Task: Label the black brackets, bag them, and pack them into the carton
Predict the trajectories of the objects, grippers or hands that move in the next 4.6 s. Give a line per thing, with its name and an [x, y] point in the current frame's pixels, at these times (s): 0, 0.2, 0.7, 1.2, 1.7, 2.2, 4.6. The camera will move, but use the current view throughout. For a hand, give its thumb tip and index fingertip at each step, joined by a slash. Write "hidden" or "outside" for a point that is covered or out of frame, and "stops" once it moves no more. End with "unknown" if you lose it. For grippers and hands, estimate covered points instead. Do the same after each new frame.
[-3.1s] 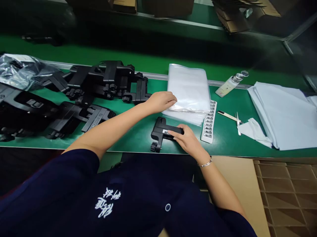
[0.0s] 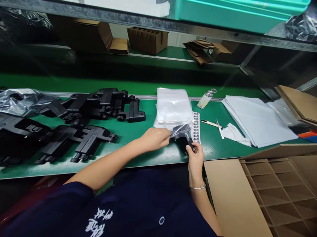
black plastic bracket: [183, 136] [181, 136] [162, 150] [159, 153] [154, 144] [185, 159] [264, 161]
clear plastic bag: [176, 127] [166, 123] [157, 150] [164, 154] [164, 139] [183, 154] [262, 160]
small barcode label: hidden hidden hidden [157, 149] [149, 148] hidden hidden
left hand: [167, 139]/[165, 143] [174, 141]/[172, 145] [183, 131]/[181, 136] [164, 145]/[172, 141] [153, 138]/[157, 125] [178, 167]/[193, 155] [153, 142]/[157, 131]
right hand: [186, 146]/[190, 144] [183, 145]/[187, 144] [173, 151]/[169, 144] [165, 154]/[160, 153] [203, 135]/[198, 135] [180, 165]/[188, 149] [168, 134]/[164, 136]

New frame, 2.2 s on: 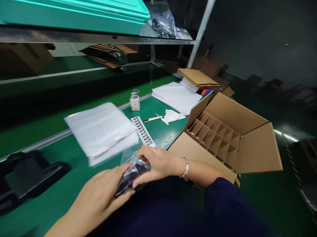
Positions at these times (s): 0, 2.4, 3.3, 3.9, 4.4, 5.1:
black plastic bracket: [131, 178] [200, 120] stops
clear plastic bag: [132, 171] [199, 121] stops
black plastic bracket: hidden [78, 190] [111, 176] [108, 170] [91, 188] [88, 182]
left hand: [131, 191]/[137, 166] [85, 193]/[90, 171] [88, 174]/[102, 169] [95, 191]/[92, 173] [68, 208]/[64, 188] [46, 197]/[66, 178]
right hand: [129, 189]/[132, 164] [103, 166]/[105, 168] [129, 163]/[128, 157] [129, 159]/[126, 152] [118, 166]/[121, 166] [108, 169]/[113, 165]

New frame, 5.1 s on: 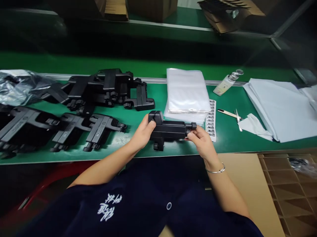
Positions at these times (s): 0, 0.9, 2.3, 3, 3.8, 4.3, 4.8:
black plastic bracket: [169, 130] [160, 117] [183, 135] [160, 134] [152, 129] stops
barcode label sheet: [211, 119] [211, 119] [211, 119] [211, 119] [216, 128] [223, 133] [218, 126]
small barcode label: hidden hidden hidden hidden [210, 139] [212, 142] [197, 140]
left hand: [154, 121]/[158, 116] [141, 106]/[151, 110] [166, 124]/[174, 132] [158, 117]/[163, 119] [212, 142]/[212, 138] [211, 144]/[211, 140] [184, 140]/[188, 132]
right hand: [187, 134]/[186, 132] [167, 149]/[160, 143] [204, 136]/[199, 132] [194, 129]/[193, 121] [215, 142]/[214, 144] [218, 147]/[215, 147] [208, 143]/[215, 134]

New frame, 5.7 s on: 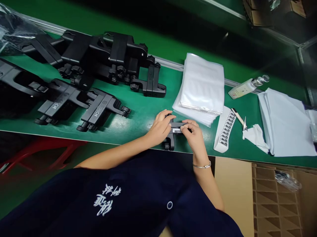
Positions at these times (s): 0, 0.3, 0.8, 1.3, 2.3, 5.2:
black plastic bracket: [173, 130] [173, 131] [173, 131] [173, 131] [177, 130] [222, 161]
clear plastic bag: hidden hidden hidden hidden [210, 86] [162, 111]
left hand: [168, 124]/[175, 118] [169, 124]/[175, 118] [169, 124]/[175, 118] [168, 125]/[174, 117] [176, 99]/[178, 99] [171, 141]/[177, 128]
right hand: [181, 127]/[181, 132] [181, 126]/[182, 132] [181, 126]/[182, 132] [180, 126]/[181, 132] [191, 139]/[182, 135] [229, 162]/[226, 150]

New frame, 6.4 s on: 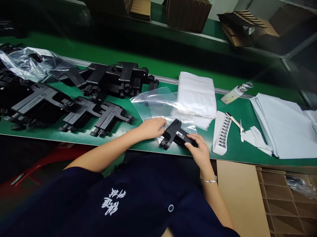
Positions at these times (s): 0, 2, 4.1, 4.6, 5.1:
black plastic bracket: [177, 135] [186, 143] hidden hidden [302, 188]
black plastic bracket: [110, 118] [110, 118] [110, 118] [110, 112] [162, 120]
clear plastic bag: [161, 112] [189, 159] hidden hidden [303, 189]
clear plastic bag: [166, 109] [166, 109] [182, 136] stops
left hand: [161, 129]/[163, 127] [170, 139]/[178, 131] [183, 143]/[188, 136] [116, 118]/[108, 106] [162, 126]/[168, 124]
right hand: [186, 143]/[187, 137] [179, 146]/[171, 145] unknown

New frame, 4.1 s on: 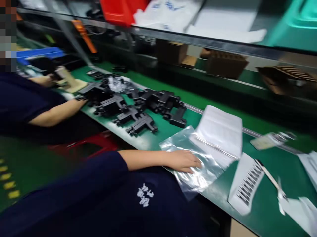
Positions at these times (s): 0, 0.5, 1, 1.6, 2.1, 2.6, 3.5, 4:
black plastic bracket: [144, 123] [143, 120] [178, 138] [190, 153] [192, 155] [184, 153] [192, 149] [196, 150]
left hand: [192, 170]/[200, 165] [144, 126]/[143, 116] [177, 144]/[182, 145] [182, 152]/[185, 140] [182, 160]/[190, 141] [178, 146]/[186, 140] [182, 137]/[184, 134] [185, 138]/[189, 135]

